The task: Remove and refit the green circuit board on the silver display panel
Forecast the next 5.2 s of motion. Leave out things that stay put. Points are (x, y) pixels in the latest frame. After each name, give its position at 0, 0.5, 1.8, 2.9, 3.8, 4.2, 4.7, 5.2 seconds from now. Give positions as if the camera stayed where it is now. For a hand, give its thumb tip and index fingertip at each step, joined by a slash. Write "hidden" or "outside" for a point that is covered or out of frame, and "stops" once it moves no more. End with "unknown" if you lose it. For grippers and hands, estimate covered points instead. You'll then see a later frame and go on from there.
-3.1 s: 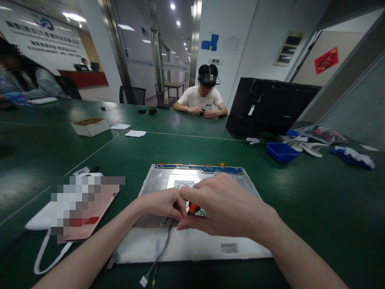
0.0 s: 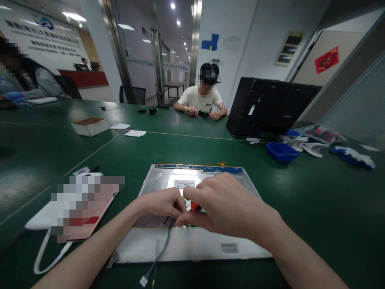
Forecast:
right hand: (182, 218)/(193, 208) (186, 220)/(190, 209) (184, 220)/(190, 209) (190, 210)/(191, 207) (185, 214)/(191, 206) (190, 214)/(191, 208) (185, 218)/(189, 208) (187, 212)/(190, 207)

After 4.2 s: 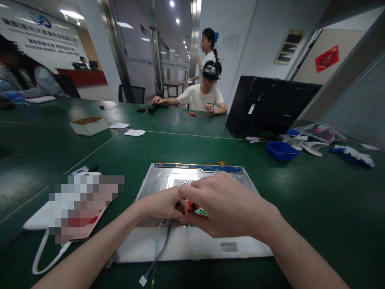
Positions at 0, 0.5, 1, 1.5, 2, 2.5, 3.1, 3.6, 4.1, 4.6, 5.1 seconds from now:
right hand: (189, 214)/(190, 207) (185, 218)/(188, 208) (186, 212)/(189, 207) (188, 210)/(186, 206) (190, 212)/(186, 206) (189, 210)/(187, 208) (188, 209)/(188, 206) stops

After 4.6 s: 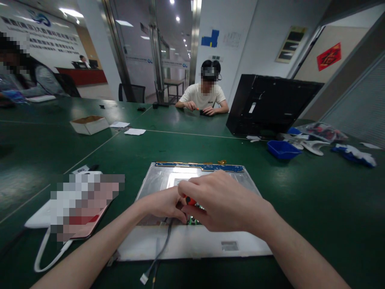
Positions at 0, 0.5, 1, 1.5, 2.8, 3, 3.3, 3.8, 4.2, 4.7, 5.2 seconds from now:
orange and black screwdriver: (190, 201) (192, 200) (192, 202) (195, 200) (219, 169) (228, 157) (239, 164) (236, 167) (236, 166) (237, 167) (232, 170)
left hand: (185, 221)/(185, 219) (184, 221)/(185, 219) (185, 220)/(187, 220) (186, 220)/(189, 218) (185, 191)/(181, 194) (182, 177)/(180, 178) (185, 182)/(185, 178) (185, 178)/(183, 180) (214, 177)/(214, 177) (219, 190)/(225, 192) (223, 199)/(224, 197)
right hand: (189, 207)/(187, 202) (187, 206)/(190, 201) (189, 208)/(190, 204) (189, 208)/(195, 204) (211, 176)/(217, 167) (228, 164)/(238, 155) (240, 162)/(241, 165) (242, 173)/(241, 172) (242, 173)/(242, 172) (242, 173)/(243, 172) (238, 176)/(240, 174)

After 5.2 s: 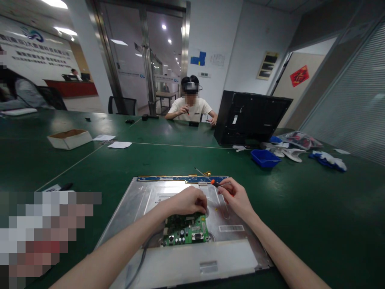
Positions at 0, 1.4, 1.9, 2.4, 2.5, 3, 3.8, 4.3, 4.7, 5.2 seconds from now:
right hand: (219, 188)/(221, 186) (215, 187)/(219, 171) (211, 187)/(215, 171) (209, 193)/(212, 172) stops

